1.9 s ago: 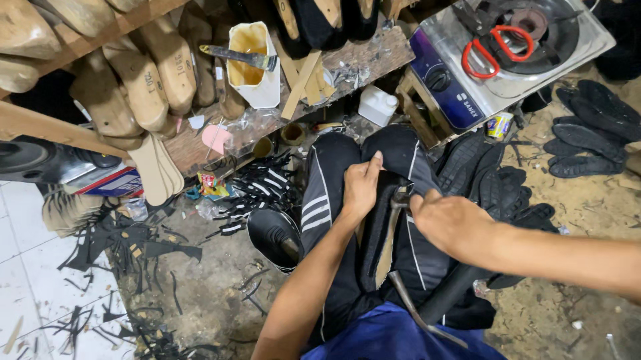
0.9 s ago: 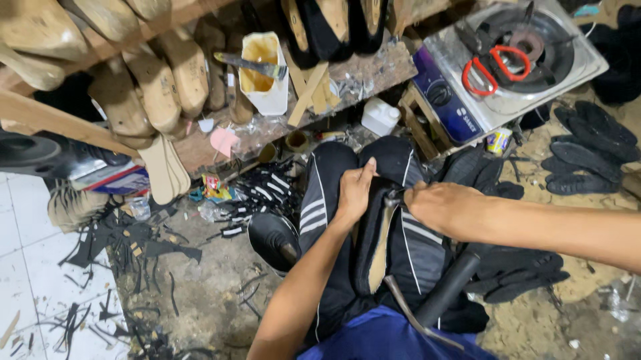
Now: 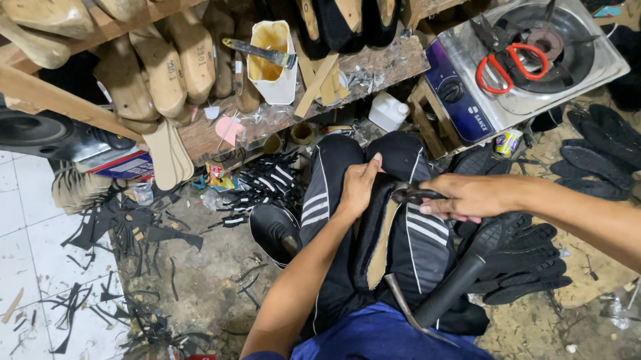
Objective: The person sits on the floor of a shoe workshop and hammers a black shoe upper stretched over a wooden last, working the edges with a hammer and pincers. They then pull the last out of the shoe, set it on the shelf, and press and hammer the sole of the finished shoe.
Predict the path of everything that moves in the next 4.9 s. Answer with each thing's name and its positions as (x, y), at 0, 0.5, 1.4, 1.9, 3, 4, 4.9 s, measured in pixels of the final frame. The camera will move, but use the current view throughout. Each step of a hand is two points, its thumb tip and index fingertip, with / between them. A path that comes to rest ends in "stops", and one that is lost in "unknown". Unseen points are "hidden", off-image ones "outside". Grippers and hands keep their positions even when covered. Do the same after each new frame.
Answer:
black shoe on wooden last: (377, 233) (376, 232) (376, 203) (375, 206) (377, 205) (384, 208) (353, 165)
metal pincers: (421, 196) (424, 195) (377, 279) (377, 279) (377, 279) (377, 279) (413, 225)
hammer with black handle and curved metal head: (446, 294) (446, 294) (469, 261) (447, 214) (440, 235) (450, 321) (450, 321)
left hand: (379, 157)/(383, 180) (375, 156)/(381, 177) (377, 124)/(385, 148) (375, 124)/(383, 146) (377, 126)/(388, 147) (401, 215)/(389, 148) (343, 155)/(344, 132)
right hand: (423, 208)/(429, 209) (421, 210)/(442, 219) (495, 277)/(484, 251) (418, 211)/(420, 203) (413, 221)/(429, 209) (436, 278)/(445, 270) (413, 240)/(391, 219)

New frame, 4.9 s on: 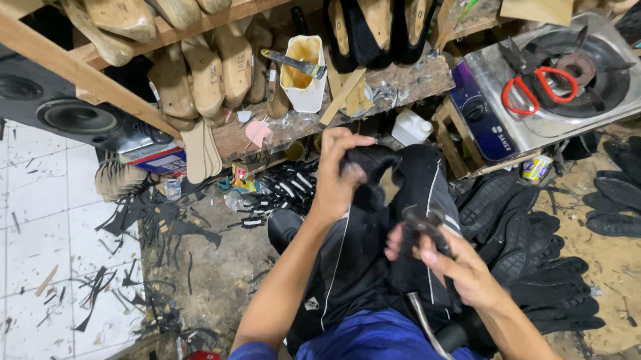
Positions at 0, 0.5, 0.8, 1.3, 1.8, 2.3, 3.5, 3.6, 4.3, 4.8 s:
black shoe on wooden last: (371, 172) (354, 186) (353, 191) (351, 196) (359, 196) (361, 199) (367, 201) (366, 202) (368, 206) (368, 209)
metal pincers: (426, 235) (392, 216) (395, 210) (383, 212) (375, 208) (369, 212) (369, 215) (367, 216) (374, 223) (375, 238)
left hand: (362, 160)/(365, 140) (322, 139)/(345, 163) (327, 146)/(345, 171) (326, 154)/(340, 177) (351, 180)/(359, 175) (347, 185)/(357, 179) (356, 201)/(353, 180) (356, 201)/(354, 181) (354, 211)/(352, 189) (351, 213)/(349, 192)
right hand: (425, 250)/(405, 228) (392, 229)/(376, 231) (396, 231)/(392, 232) (380, 232)/(388, 228) (373, 226)/(382, 220) (376, 230)/(388, 220) (374, 232)/(383, 225) (380, 234)/(383, 226) (375, 245)/(382, 242) (364, 250)/(369, 252)

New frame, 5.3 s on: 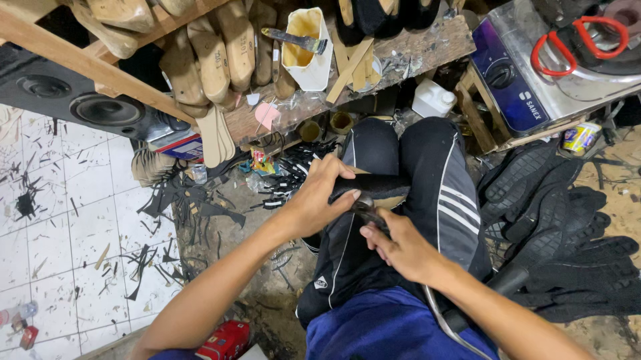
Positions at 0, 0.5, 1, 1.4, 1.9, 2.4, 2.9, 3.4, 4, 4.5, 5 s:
black shoe on wooden last: (373, 188) (373, 189) (401, 172) (418, 161) (420, 152) (417, 154) (419, 155) (416, 152) (417, 150) (417, 149) (411, 147)
metal pincers: (373, 218) (357, 249) (369, 291) stops
hammer with black handle and curved metal head: (481, 302) (481, 302) (463, 315) (460, 222) (363, 169) (415, 182) (365, 166) (402, 171) (373, 169) (412, 177) (419, 183)
left hand: (355, 197)/(348, 176) (353, 189)/(357, 171) (368, 185)/(353, 145) (392, 172)/(365, 133) (393, 166)/(363, 135) (394, 168)/(363, 139) (392, 167)/(361, 137) (390, 167)/(360, 138) (387, 164)/(359, 134) (389, 164)/(359, 135) (383, 164)/(360, 129)
right hand: (367, 226)/(372, 230) (355, 268)/(359, 258) (498, 318)/(477, 277) (479, 247)/(492, 232) (393, 190)/(404, 180) (418, 193)/(422, 183) (395, 186)/(399, 172) (411, 183)/(412, 183) (391, 189)/(402, 181) (408, 178)/(411, 166) (426, 195)/(431, 181)

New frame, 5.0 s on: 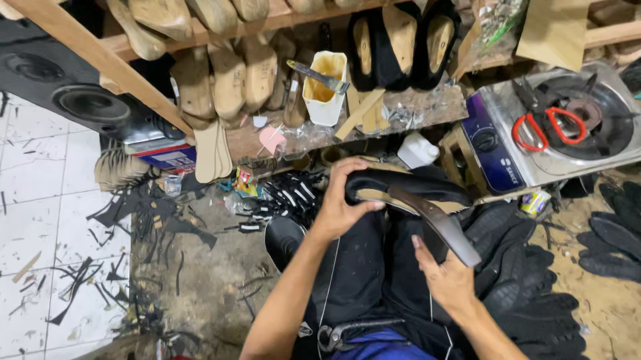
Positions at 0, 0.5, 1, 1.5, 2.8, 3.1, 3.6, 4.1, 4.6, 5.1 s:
black shoe on wooden last: (409, 191) (406, 187) (404, 187) (386, 191) (369, 198) (344, 201) (342, 217) (390, 217) (368, 197) (360, 158)
metal pincers: (359, 333) (359, 333) (359, 333) (359, 333) (359, 333) (359, 333) (359, 333) (359, 333) (359, 333) (343, 324)
hammer with black handle and curved metal head: (436, 228) (406, 205) (384, 214) (498, 229) (447, 233) (573, 302) (437, 277) (484, 324) stops
left hand: (380, 204)/(363, 168) (378, 210)/(368, 175) (369, 208)/(364, 178) (392, 225)/(387, 182) (354, 206)/(350, 180) (288, 176)/(302, 178) (291, 202)/(311, 200) (371, 248)/(365, 214) (343, 154)/(350, 143) (354, 132)/(352, 126)
right hand: (418, 238)/(423, 226) (402, 227)/(415, 212) (388, 233)/(407, 214) (473, 242)/(472, 249) (422, 248)/(418, 252) (633, 286)/(545, 274) (429, 292)/(426, 287) (379, 291)/(416, 240) (391, 263)/(379, 264) (352, 329)/(356, 315)

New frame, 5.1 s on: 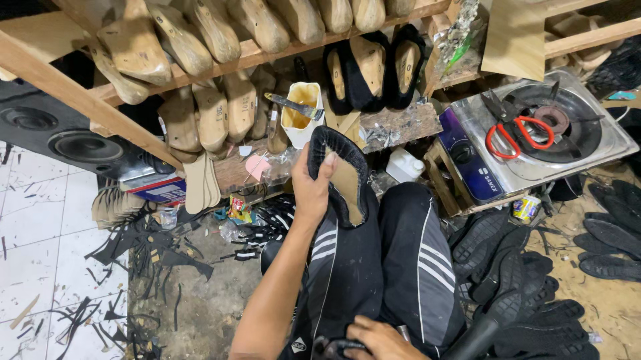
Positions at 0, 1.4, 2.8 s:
black shoe on wooden last: (340, 178) (371, 235) (374, 202)
metal pincers: (339, 347) (353, 345) hidden
left hand: (332, 154)/(330, 149) (316, 168)/(363, 161) (334, 152)/(384, 153)
right hand: (351, 353)/(355, 337) (377, 304)/(401, 253) (372, 264)/(403, 218)

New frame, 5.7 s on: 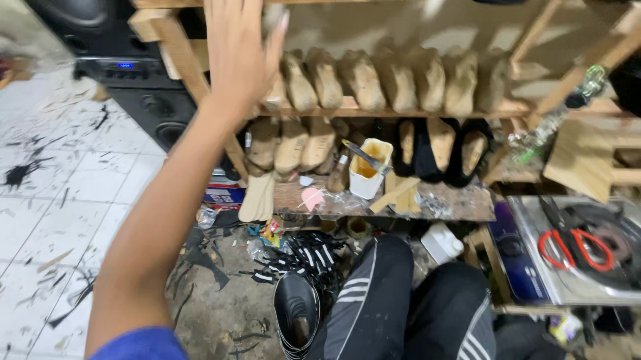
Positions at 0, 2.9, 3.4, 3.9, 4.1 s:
right hand: (463, 342)/(460, 319) (445, 316)/(457, 300) (444, 317)/(453, 303) (430, 347)/(430, 337) outside

